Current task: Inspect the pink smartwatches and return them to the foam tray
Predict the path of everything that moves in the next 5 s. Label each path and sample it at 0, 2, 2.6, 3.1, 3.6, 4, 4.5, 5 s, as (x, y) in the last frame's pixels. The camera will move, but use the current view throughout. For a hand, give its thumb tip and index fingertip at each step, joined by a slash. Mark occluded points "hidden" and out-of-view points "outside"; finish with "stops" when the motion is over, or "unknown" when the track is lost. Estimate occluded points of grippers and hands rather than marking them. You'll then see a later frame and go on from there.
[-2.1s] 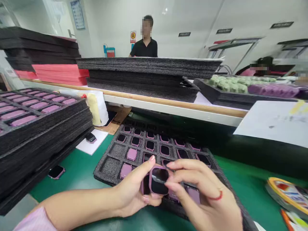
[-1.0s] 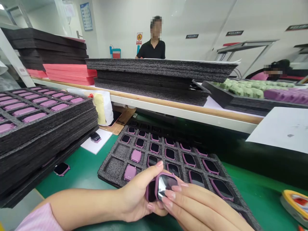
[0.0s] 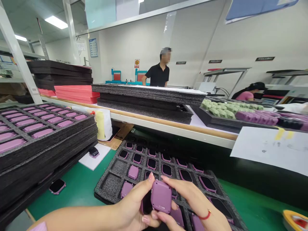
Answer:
pink smartwatch: (161, 196) (119, 166) stops
pink smartwatch: (147, 203) (163, 198) (167, 206) (166, 206) (165, 215) (164, 210) (108, 183) (110, 183)
left hand: (160, 176)/(167, 196) (159, 177)/(168, 196) (160, 178)/(184, 205) (161, 178)/(177, 211) (166, 188)/(171, 210) (160, 176)/(167, 204) unknown
right hand: (161, 202)/(162, 179) (164, 205)/(167, 209) (197, 189)/(199, 184) (199, 228)/(182, 205) (159, 225)/(162, 190) (166, 221)/(164, 192) (106, 195)/(110, 175) (149, 184)/(147, 174)

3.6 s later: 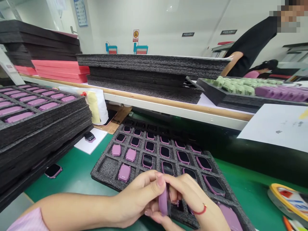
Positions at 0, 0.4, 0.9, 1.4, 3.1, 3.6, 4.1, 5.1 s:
pink smartwatch: (164, 200) (163, 196) (105, 167) stops
stack of pink smartwatches: hidden hidden hidden (147, 161) (212, 181) (213, 182) (223, 188) (222, 225)
left hand: (166, 174)/(169, 193) (160, 162)/(165, 187) unknown
right hand: (156, 208)/(161, 175) (164, 204)/(163, 179) (102, 178)/(106, 159) (146, 166)/(144, 156) (229, 189)/(201, 175) (214, 188)/(201, 174) (206, 184)/(200, 160) (192, 222)/(219, 171)

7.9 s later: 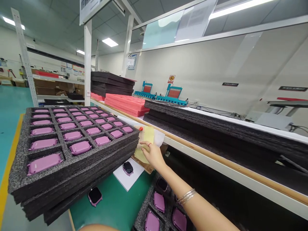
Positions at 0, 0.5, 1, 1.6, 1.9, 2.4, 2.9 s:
right hand: (140, 145)/(141, 143) (140, 142)/(141, 142) (176, 163)/(176, 165) outside outside outside outside

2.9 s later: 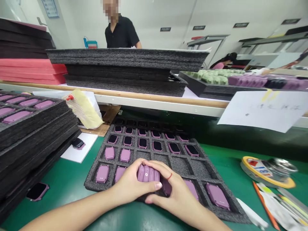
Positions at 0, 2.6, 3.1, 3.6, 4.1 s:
stack of pink smartwatches: (149, 175) hidden (181, 191) (191, 198) (196, 200)
right hand: (146, 189)/(144, 163) (276, 155)/(265, 152) (166, 202)/(167, 148) (173, 204)/(179, 161) (175, 211)/(186, 157)

